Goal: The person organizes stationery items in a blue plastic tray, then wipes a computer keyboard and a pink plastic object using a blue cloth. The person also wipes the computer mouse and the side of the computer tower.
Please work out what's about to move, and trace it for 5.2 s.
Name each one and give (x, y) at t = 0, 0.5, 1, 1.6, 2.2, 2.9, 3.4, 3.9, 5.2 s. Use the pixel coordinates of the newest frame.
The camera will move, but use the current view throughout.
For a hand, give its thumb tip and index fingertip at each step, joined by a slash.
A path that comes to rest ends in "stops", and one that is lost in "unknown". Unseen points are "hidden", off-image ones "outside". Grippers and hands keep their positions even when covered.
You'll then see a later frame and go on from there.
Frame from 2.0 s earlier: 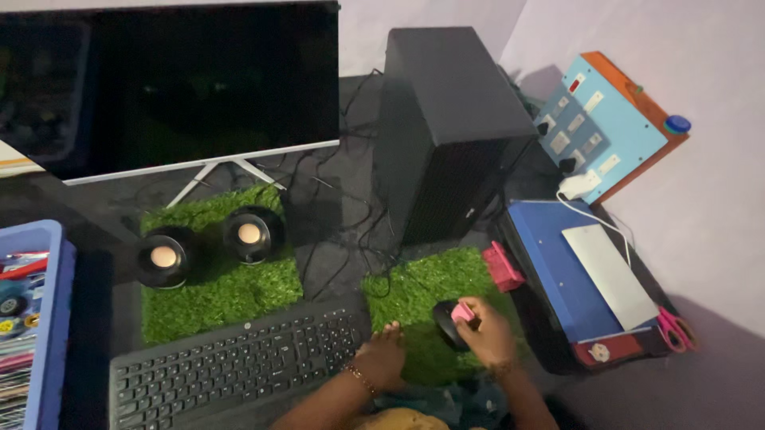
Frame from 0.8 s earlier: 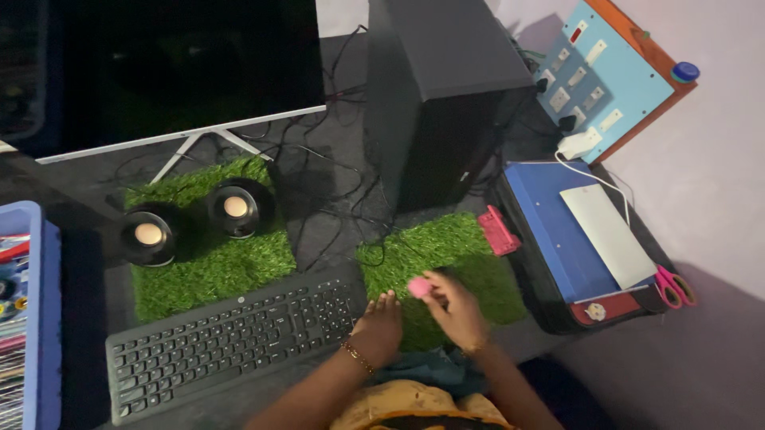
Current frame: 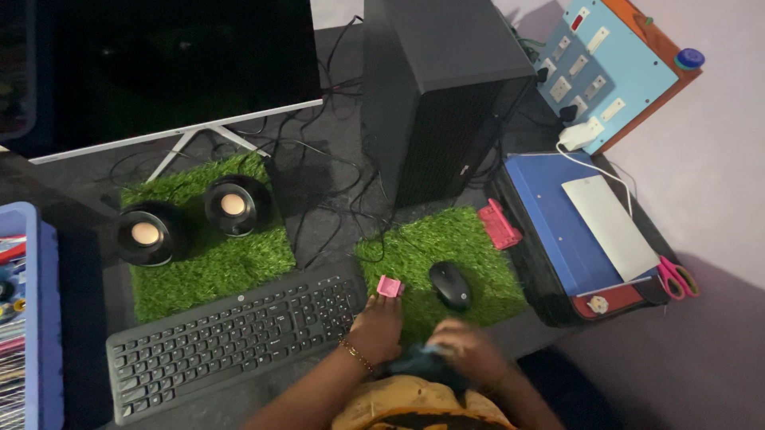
small pink cleaning brush: (388, 287) (388, 287) (388, 287) (388, 287) (388, 287) (388, 287) (388, 287) hidden (378, 310)
teal blue cloth: (424, 362) (466, 313) (473, 315) (470, 318) (481, 325) (505, 316) (399, 299) (354, 321) (365, 380)
left hand: (399, 348)/(394, 298) (402, 347)/(393, 300) (402, 348)/(394, 300) (398, 348)/(391, 305) (394, 350)/(391, 308) (394, 342)/(390, 319) (379, 323)/(387, 327) (364, 365)/(379, 331) (319, 386)/(323, 383)
right hand: (432, 350)/(429, 349) (429, 292)/(430, 265) (446, 306)/(446, 276) (444, 309)/(429, 293) (445, 315)/(433, 298) (513, 297)/(517, 284) (386, 343)/(398, 297) (351, 389)/(377, 313) (367, 318)/(365, 301)

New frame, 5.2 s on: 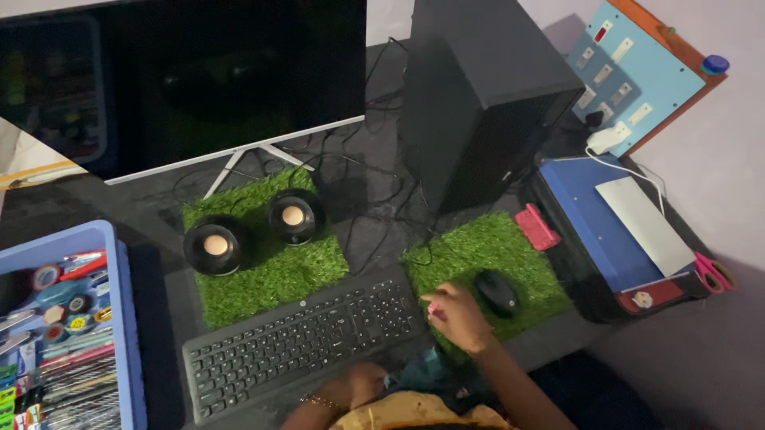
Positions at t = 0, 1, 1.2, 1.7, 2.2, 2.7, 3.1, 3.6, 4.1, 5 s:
small pink cleaning brush: (435, 311) (538, 140) (524, 128) (491, 184) (498, 164) (521, 137) (475, 201) (543, 128) (494, 208) (502, 196)
teal blue cloth: (430, 376) (423, 364) (426, 366) (427, 363) (428, 363) (429, 371) (480, 380) hidden hidden hidden
left hand: (385, 384)/(387, 382) (407, 396)/(396, 365) (409, 395)/(399, 372) (411, 393)/(399, 372) (408, 390)/(404, 376) (414, 372)/(421, 343) (464, 349)/(468, 310) (474, 336)/(462, 305) (479, 329)/(461, 314) (477, 328)/(460, 309)
right hand: (430, 316)/(427, 300) (542, 154)/(570, 139) (527, 145)/(555, 133) (495, 188)/(510, 181) (495, 171)/(513, 166) (513, 150)/(538, 143) (469, 207)/(482, 197) (537, 132)/(558, 126) (500, 209)/(495, 194) (501, 199)/(508, 188)

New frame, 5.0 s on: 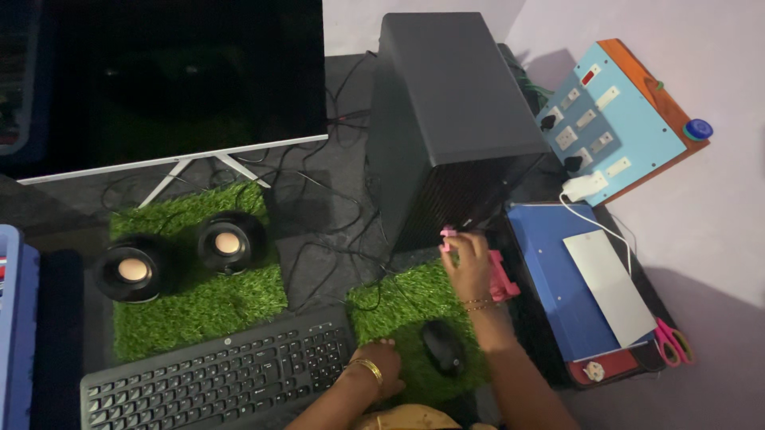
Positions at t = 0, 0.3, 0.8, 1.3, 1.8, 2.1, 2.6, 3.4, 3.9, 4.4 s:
small pink cleaning brush: (448, 240) (436, 254) (428, 247) (402, 259) (396, 277) (404, 278) (418, 281) (492, 212) (453, 251) (505, 224)
right hand: (442, 249)/(449, 240) (433, 260)/(433, 248) (431, 255)/(436, 247) (402, 271)/(400, 263) (400, 282)/(390, 266) (389, 284)/(368, 268) (417, 278)/(418, 269) (497, 210)/(503, 214) (457, 247)/(458, 249) (499, 230)/(509, 223)

